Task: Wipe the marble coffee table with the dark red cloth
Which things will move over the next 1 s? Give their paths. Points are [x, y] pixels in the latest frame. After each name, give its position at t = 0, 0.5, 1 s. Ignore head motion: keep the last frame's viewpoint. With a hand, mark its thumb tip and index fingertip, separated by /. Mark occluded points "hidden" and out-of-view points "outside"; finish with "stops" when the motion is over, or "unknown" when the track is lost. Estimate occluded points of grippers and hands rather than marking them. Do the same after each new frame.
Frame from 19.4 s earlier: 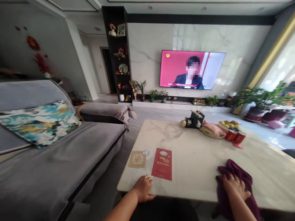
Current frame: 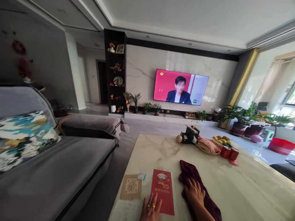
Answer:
left hand: [160, 216]/[161, 199] outside/[161, 203] outside/[162, 204]

